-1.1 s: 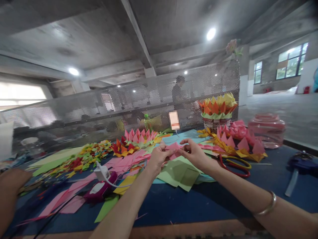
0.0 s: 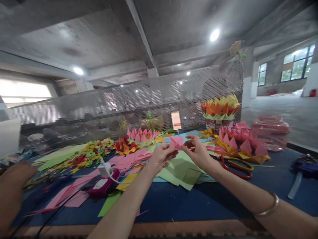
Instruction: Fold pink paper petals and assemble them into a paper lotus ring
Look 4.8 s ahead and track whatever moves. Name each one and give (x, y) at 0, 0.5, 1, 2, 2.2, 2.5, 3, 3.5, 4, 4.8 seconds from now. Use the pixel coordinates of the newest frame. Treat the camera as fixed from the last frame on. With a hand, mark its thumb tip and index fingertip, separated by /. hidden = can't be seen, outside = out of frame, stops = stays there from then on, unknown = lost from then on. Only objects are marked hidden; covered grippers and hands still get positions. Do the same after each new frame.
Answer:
pink folded paper petal: (176, 143) (175, 145) (178, 144) (180, 142) (180, 142) (179, 142) (179, 142) (178, 141) (184, 142) (183, 143)
right hand: (183, 145)/(187, 138) (183, 149)/(179, 146) (181, 148)/(182, 149) (181, 150)/(177, 149) (182, 150)/(177, 149) (183, 150)/(177, 149) (183, 151)/(176, 150) (184, 144)/(184, 146) (181, 148)/(182, 153) (181, 148)/(183, 153)

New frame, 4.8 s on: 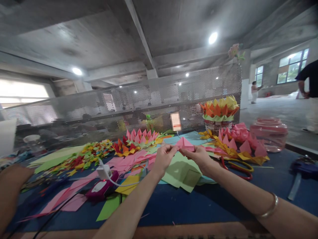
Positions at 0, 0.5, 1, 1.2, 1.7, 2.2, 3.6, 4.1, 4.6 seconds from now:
left hand: (179, 147)/(179, 152) (175, 146)/(175, 149) (179, 149)/(180, 151) (178, 148)/(178, 150) (182, 153)/(180, 152) (179, 152)/(180, 152) (177, 151)/(180, 151) (179, 150)/(179, 150) (180, 150)/(179, 151)
right hand: (182, 150)/(183, 154) (185, 147)/(184, 140) (183, 148)/(185, 139) (184, 148)/(183, 143) (183, 150)/(181, 151) (180, 151)/(179, 150) (183, 151)/(179, 151) (183, 152)/(179, 152) (181, 151)/(185, 140)

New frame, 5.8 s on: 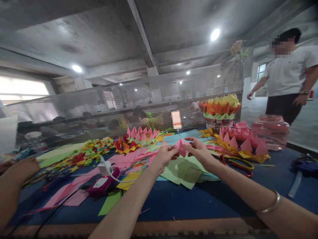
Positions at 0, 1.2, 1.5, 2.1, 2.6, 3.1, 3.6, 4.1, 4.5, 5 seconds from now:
left hand: (180, 150)/(180, 153) (180, 149)/(178, 149) (180, 148)/(179, 150) (182, 150)/(180, 150) (179, 148)/(180, 150) (178, 149)/(179, 149) (178, 149)/(179, 149) (177, 148)/(179, 149) stops
right hand: (184, 146)/(185, 140) (183, 148)/(180, 146) (182, 150)/(180, 148) (182, 149)/(182, 150) (182, 148)/(180, 148) (183, 150)/(179, 149) (184, 150)/(178, 149) (185, 151)/(178, 150) (186, 152)/(177, 152) (186, 143)/(184, 149)

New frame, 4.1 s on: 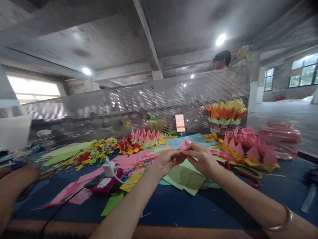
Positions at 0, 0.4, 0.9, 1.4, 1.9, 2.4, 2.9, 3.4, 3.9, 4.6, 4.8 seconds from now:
right hand: (189, 155)/(182, 154) (189, 156)/(181, 155) (190, 147)/(188, 153) unknown

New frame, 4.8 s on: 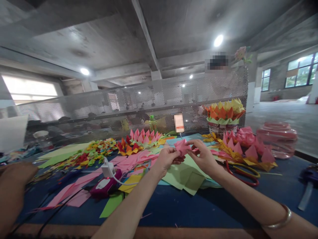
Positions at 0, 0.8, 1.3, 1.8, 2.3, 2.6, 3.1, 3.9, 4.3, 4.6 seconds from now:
right hand: (188, 150)/(186, 145) (186, 151)/(187, 152) (187, 151)/(187, 151) (187, 151)/(186, 150) (187, 151)/(183, 150) (187, 152)/(183, 152) (188, 151)/(184, 152) (188, 151)/(183, 151) (187, 153)/(183, 154) (188, 155)/(180, 152)

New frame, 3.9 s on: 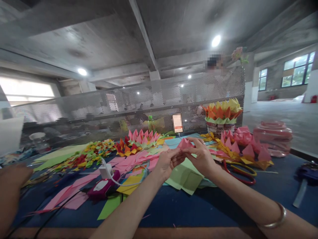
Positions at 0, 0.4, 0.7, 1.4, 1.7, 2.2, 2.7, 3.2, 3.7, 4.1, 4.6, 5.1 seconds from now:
pink folded paper petal: (185, 145) (184, 145) (181, 144) (182, 145) (183, 145) (186, 146) (183, 146) (182, 146) (178, 144) (180, 146) (180, 148) (181, 150)
left hand: (180, 149)/(181, 151) (180, 151)/(180, 151) (179, 149)/(178, 149) (180, 148)/(178, 150) (180, 149)/(178, 152) (182, 150)/(180, 152) (181, 151)/(179, 154) (182, 150)/(179, 155) (177, 147)/(174, 150) (180, 149)/(178, 150) stops
right hand: (186, 151)/(181, 151) (185, 153)/(181, 154) (186, 155)/(178, 152) (182, 151)/(181, 152) (180, 153)/(185, 156) (183, 151)/(190, 157) (182, 153)/(186, 157) (182, 153)/(185, 157) (182, 153)/(182, 153) (186, 147)/(185, 152) (186, 148)/(185, 151) (187, 147)/(186, 150)

